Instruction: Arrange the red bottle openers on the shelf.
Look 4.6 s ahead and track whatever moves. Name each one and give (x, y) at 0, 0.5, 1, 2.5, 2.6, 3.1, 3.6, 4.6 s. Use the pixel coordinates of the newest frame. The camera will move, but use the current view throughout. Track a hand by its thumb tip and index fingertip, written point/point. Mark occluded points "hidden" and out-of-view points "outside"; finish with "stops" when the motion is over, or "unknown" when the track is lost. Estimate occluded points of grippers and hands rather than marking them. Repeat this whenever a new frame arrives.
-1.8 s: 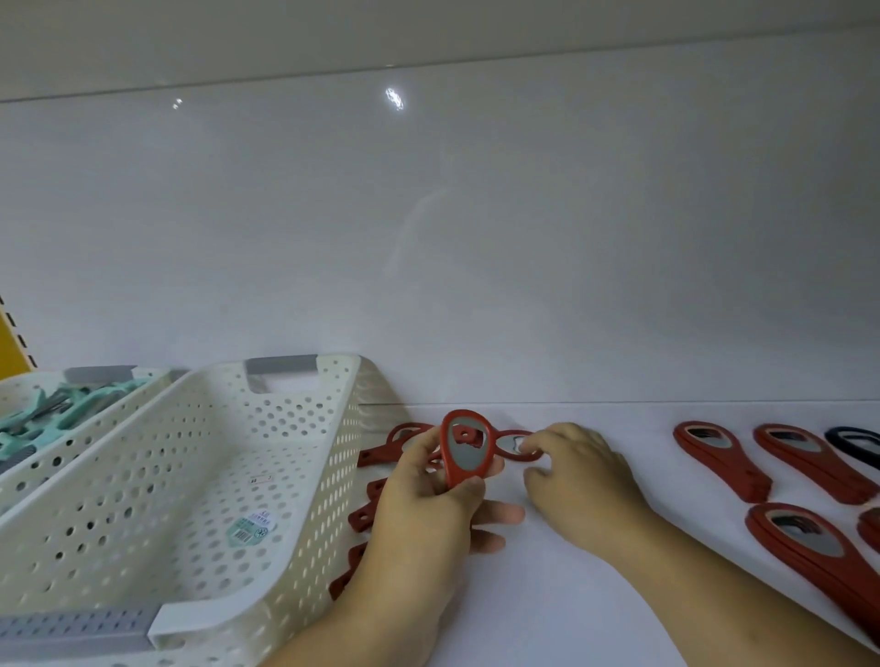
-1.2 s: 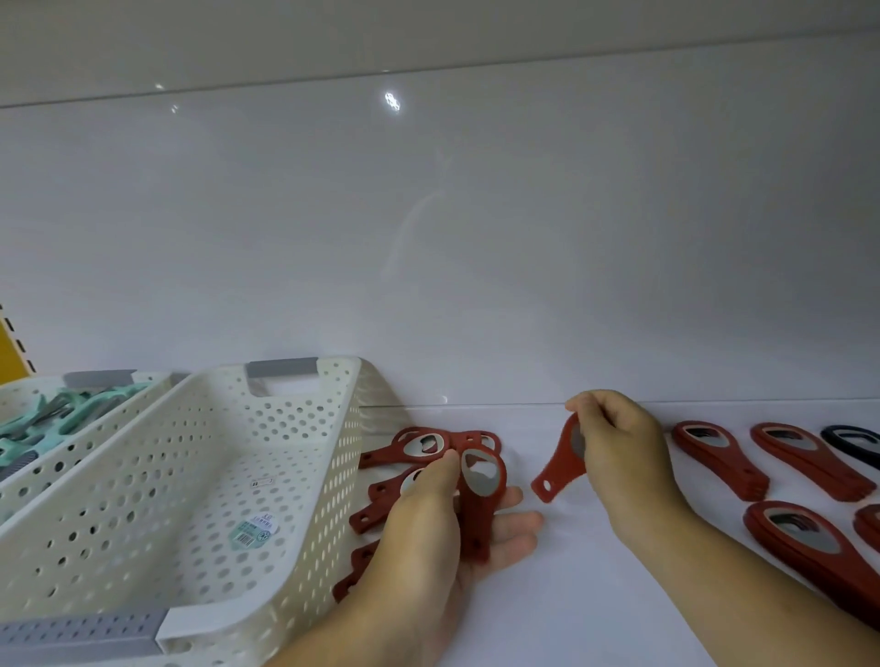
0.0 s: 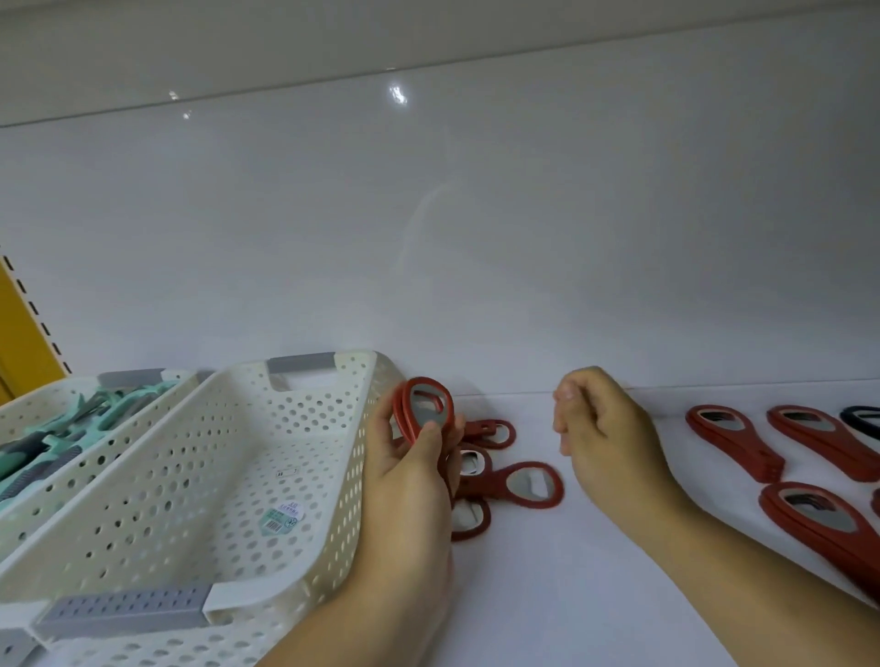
stack of red bottle openers: (428, 426) (459, 492) (514, 549) (490, 533) (503, 560) (536, 600) (498, 533) (667, 589)
red bottle opener: (512, 484) (525, 442) (542, 473) (489, 503) hidden hidden hidden hidden
red bottle opener: hidden hidden hidden (556, 473) (552, 487) (570, 527) hidden hidden
left hand: (427, 415)/(416, 370) (456, 443)/(457, 404) (529, 469)/(583, 481) (497, 453)/(522, 436) (517, 437)/(552, 465) (608, 536)/(626, 527) (527, 464)/(508, 411) (660, 617)/(677, 489)
right hand: (560, 388)/(554, 410) (535, 417)/(540, 433) (525, 425)/(520, 409) (542, 394)/(559, 422) (533, 402)/(560, 435) (580, 407)/(570, 460) (548, 530)/(590, 587) (577, 634)/(614, 605)

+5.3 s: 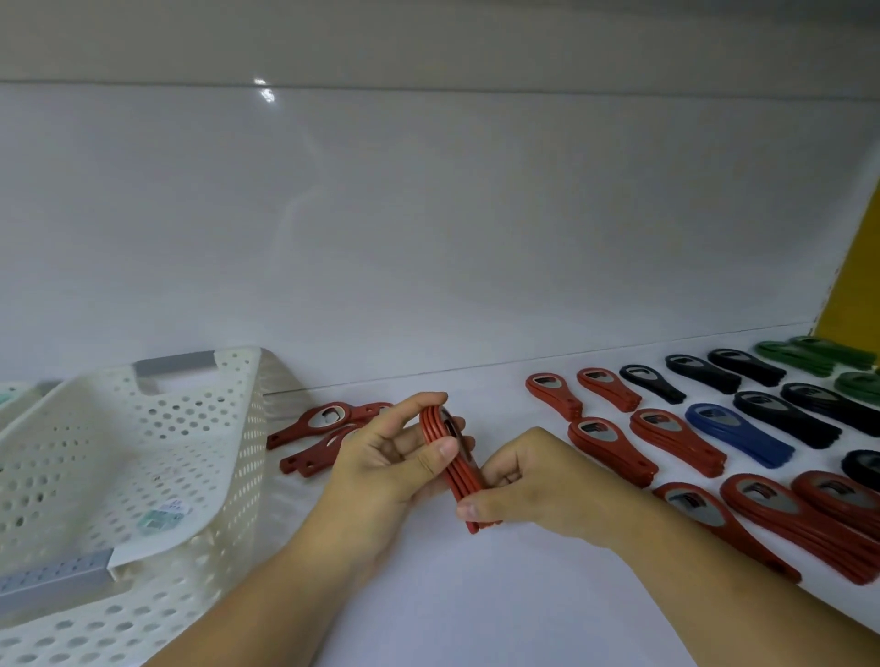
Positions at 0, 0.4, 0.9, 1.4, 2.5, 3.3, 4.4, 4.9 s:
stack of red bottle openers: (457, 468) (453, 421) (491, 394) (490, 398) (493, 387) stops
stack of red bottle openers: hidden hidden hidden hidden hidden (406, 433) (369, 463) (389, 470)
red bottle opener: hidden hidden hidden hidden hidden hidden (402, 395) (389, 458)
left hand: (461, 453)/(458, 401) (435, 408)/(420, 382) (460, 470)/(471, 472) (454, 469)/(472, 472) (384, 431)/(405, 423) (401, 427)/(428, 426) (355, 412)/(398, 407) (402, 450)/(420, 434)
right hand: (450, 508)/(462, 515) (459, 461)/(499, 466) (505, 417)/(525, 397) (503, 418)/(530, 411) (375, 449)/(356, 420) (397, 365)/(394, 402) (405, 363)/(400, 367) (384, 413)/(375, 396)

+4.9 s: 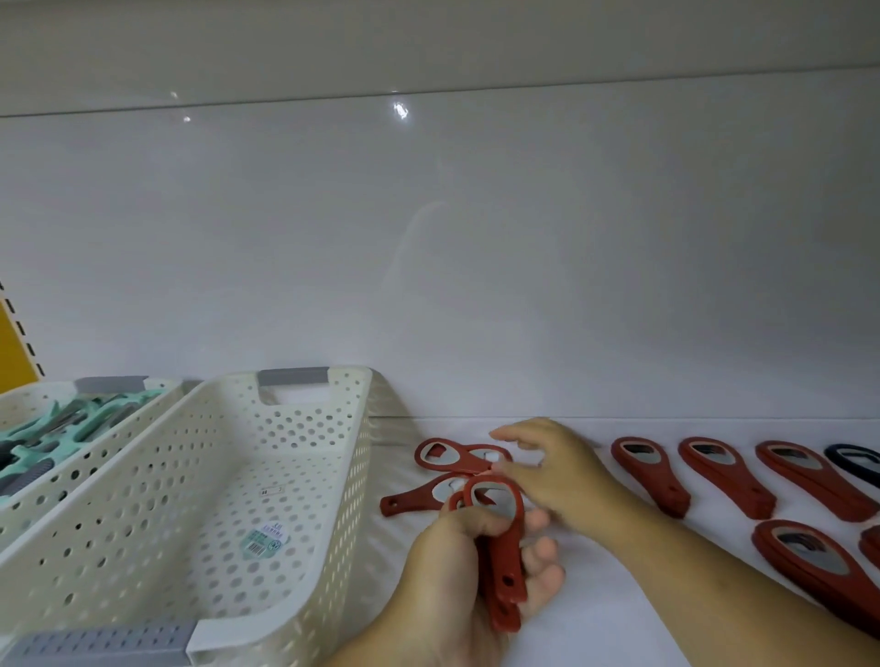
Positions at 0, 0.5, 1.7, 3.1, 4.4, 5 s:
stack of red bottle openers: (500, 550) (490, 562) (488, 560) (513, 571) (622, 607) (647, 625)
red bottle opener: (451, 457) (483, 429) (487, 547) hidden hidden hidden
red bottle opener: (426, 495) (426, 495) (426, 495) (513, 404) hidden hidden
left hand: (518, 528)/(541, 511) (500, 474)/(516, 493) (489, 471)/(522, 507) (495, 457)/(524, 470) (710, 636)/(667, 543) outside/(719, 581)
right hand: (492, 464)/(484, 441) (522, 417)/(512, 442) (513, 430)/(507, 443) (539, 379)/(528, 386) outside/(562, 663) outside

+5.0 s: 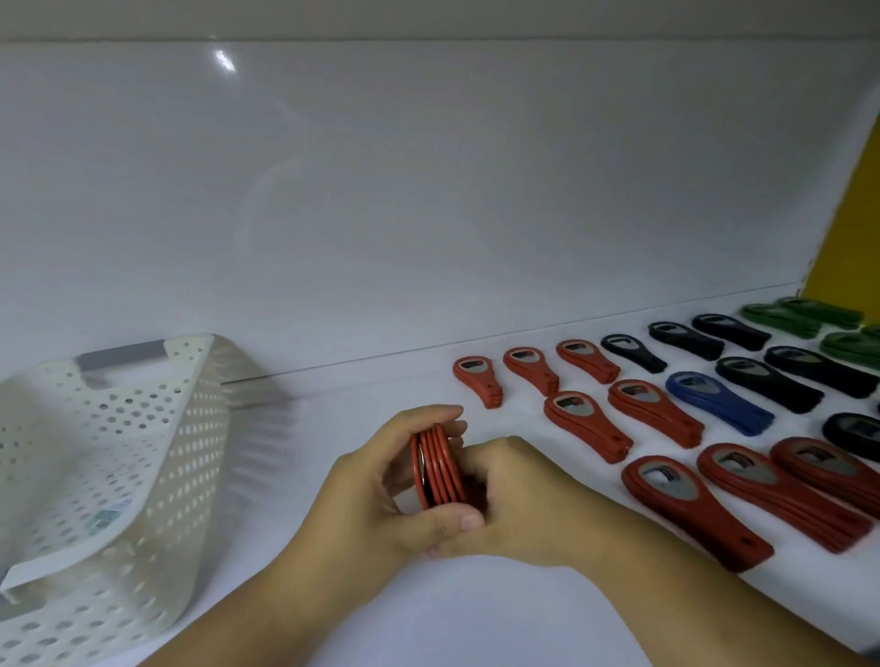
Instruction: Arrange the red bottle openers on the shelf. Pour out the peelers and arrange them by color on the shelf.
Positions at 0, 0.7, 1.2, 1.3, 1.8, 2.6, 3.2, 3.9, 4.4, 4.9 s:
stack of red bottle openers: (440, 470) (444, 475) (416, 474) (418, 479) (443, 503) (528, 441) stops
white perforated basket: (96, 488) (96, 488) (96, 488) (96, 488) (96, 488) (96, 488) (96, 488) (72, 508) (89, 507) (140, 493)
left hand: (484, 534)/(472, 423) (494, 540)/(484, 403) (439, 457)/(435, 399) (448, 461)/(436, 399) (463, 487)/(455, 412) (425, 463)/(441, 457) (431, 488)/(451, 481) outside outside unknown
right hand: (413, 545)/(433, 516) (407, 538)/(419, 512) (404, 530)/(420, 532) (400, 531)/(428, 531) (418, 558)/(454, 544) (520, 468)/(552, 440) (457, 398)/(519, 399) outside/(73, 570) (71, 600)/(105, 590) (259, 446)/(308, 448)

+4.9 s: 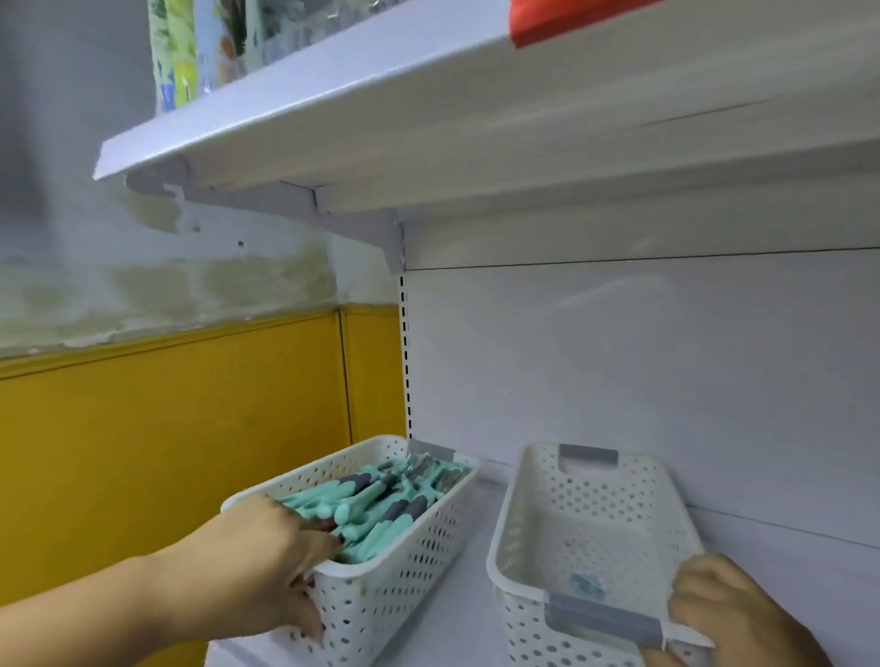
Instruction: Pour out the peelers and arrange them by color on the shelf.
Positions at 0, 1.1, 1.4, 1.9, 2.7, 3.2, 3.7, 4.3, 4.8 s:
white perforated basket: (598, 564) (403, 504) (397, 511) stops
white perforated basket: (360, 536) (233, 410) (465, 469) (777, 610) (724, 582) (721, 571) (796, 574) outside outside
pile of green and pink peelers: (378, 502) (231, 319) (485, 387) (787, 547) (661, 553) (584, 569) (643, 606) (646, 605) (630, 603)
bunch of blue peelers: hidden hidden hidden hidden hidden (654, 561) (709, 628) outside outside
left hand: (325, 639)/(295, 580) (148, 523)/(137, 444) (524, 584)/(442, 501) outside/(848, 649) (573, 524)/(567, 516) (600, 556)/(593, 535) (644, 606)/(655, 575) (612, 589)/(589, 543) (585, 582)/(576, 552)
right hand: (758, 591)/(810, 621) (379, 532)/(407, 507) (545, 653)/(619, 527) outside (722, 586)/(759, 480) (703, 603)/(764, 508) (817, 624)/(811, 494) outside outside

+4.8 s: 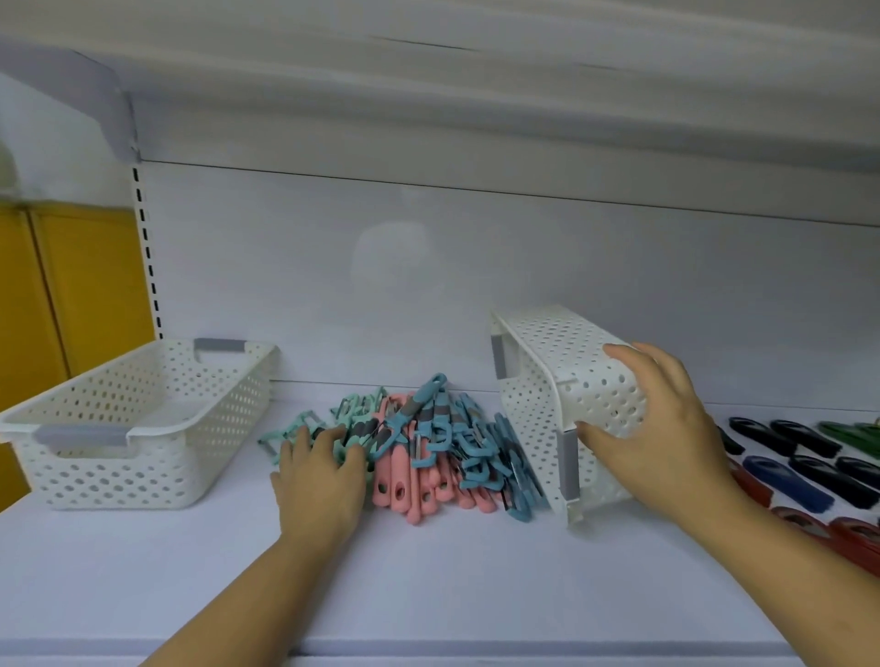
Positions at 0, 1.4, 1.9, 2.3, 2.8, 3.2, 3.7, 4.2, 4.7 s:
white perforated basket: (571, 410) (171, 331) (147, 394) stops
pile of green and pink peelers: (385, 454) (382, 449) (382, 449) (382, 449) (382, 449) (382, 449) (356, 427) (400, 440) (422, 433)
bunch of blue peelers: (465, 443) (465, 443) (465, 443) (505, 435) (536, 427) (527, 429) (483, 422) (475, 428) (515, 413)
left hand: (351, 447)/(347, 433) (88, 374)/(75, 359) (81, 383)/(167, 348) (431, 453)/(448, 420) (505, 501)/(503, 420) (498, 488)/(529, 453) (447, 501)/(461, 470) (400, 449)/(416, 414) (385, 391)/(411, 373)
right hand: (574, 424)/(601, 349) (483, 422)/(485, 414) (493, 438)/(500, 425) (527, 437)/(525, 433) (529, 436)/(522, 421) (531, 476)/(517, 451) (473, 463)/(437, 405) (475, 463)/(476, 449) (500, 446)/(504, 441)

